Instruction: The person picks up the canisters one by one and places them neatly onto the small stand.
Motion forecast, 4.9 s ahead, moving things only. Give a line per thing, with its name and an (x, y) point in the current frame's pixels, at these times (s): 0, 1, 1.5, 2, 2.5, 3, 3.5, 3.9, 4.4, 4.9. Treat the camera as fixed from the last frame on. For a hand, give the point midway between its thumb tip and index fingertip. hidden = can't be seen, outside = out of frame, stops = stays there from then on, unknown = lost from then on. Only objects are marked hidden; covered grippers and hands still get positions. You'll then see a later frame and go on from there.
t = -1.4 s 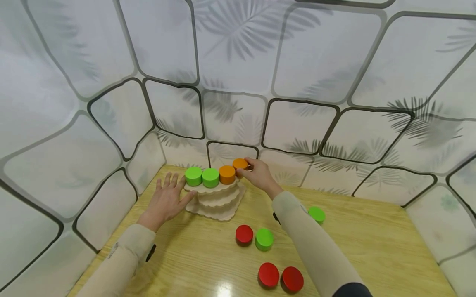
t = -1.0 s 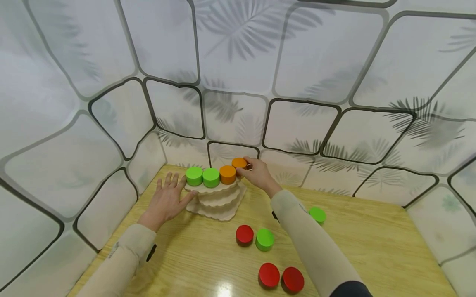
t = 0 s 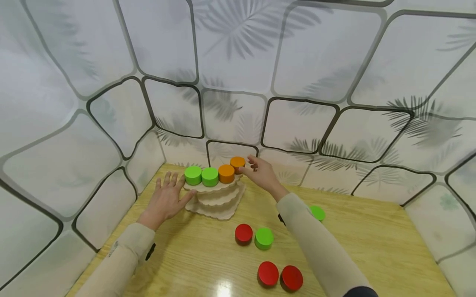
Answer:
green round canister: (263, 238) (263, 238) (263, 238) (263, 238) (264, 237) (264, 237) (264, 237) (265, 237) (264, 231) (258, 220)
right hand: (244, 163) (266, 209) (266, 226) (266, 233) (265, 235) (265, 235) (265, 236) (265, 236) (265, 229) (257, 220)

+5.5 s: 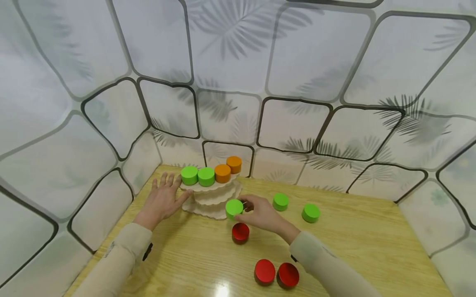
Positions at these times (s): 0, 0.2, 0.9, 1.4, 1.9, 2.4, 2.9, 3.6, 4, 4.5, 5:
green round canister: (234, 209) (230, 206) (220, 202) (216, 200) (214, 199) (211, 197) (208, 197) stops
right hand: (234, 210) (230, 207) (219, 202) (216, 199) (214, 198) (215, 198) (211, 200) (209, 199) (210, 200) (218, 198) (234, 203)

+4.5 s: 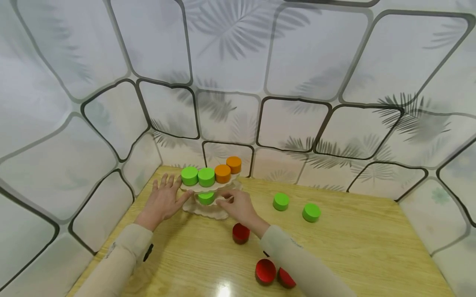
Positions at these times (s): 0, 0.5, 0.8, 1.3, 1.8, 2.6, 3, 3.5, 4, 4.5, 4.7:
red round canister: (241, 233) (241, 233) (241, 233) (241, 233) (241, 233) (241, 233) (241, 233) (240, 230) (236, 216) (231, 203) (229, 201)
right hand: (218, 198) (234, 203) (238, 208) (241, 219) (241, 225) (240, 231) (240, 231) (240, 228) (236, 215) (231, 202) (228, 201)

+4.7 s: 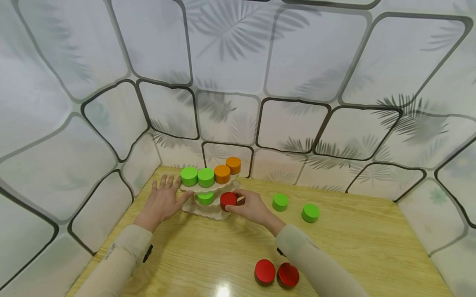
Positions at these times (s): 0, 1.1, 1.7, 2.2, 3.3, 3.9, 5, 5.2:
red round canister: (228, 201) (222, 196) stops
right hand: (228, 201) (221, 194) (220, 193) (217, 192) (225, 195) (248, 212) (275, 250) (280, 254)

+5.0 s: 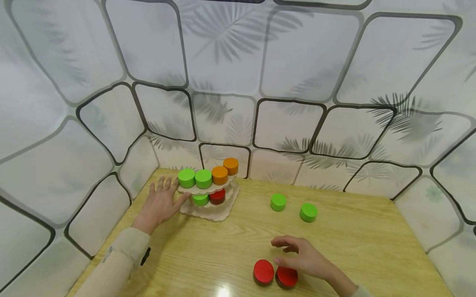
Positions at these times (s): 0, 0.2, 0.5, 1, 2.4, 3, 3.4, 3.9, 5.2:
red round canister: (286, 276) (286, 276) (286, 276) (287, 274) (287, 272) (278, 244) (264, 222) (253, 207) (238, 193)
right hand: (273, 250) (278, 254) (283, 259) (286, 266) (286, 271) (277, 241) (264, 220) (252, 206) (237, 192)

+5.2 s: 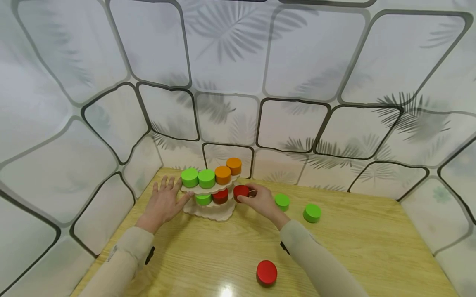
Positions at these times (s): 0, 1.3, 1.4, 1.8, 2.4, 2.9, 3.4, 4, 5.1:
red round canister: (241, 193) (236, 188) stops
right hand: (240, 192) (234, 187) (233, 187) (233, 186) (232, 185) (233, 184) (233, 185) (243, 195) (265, 247)

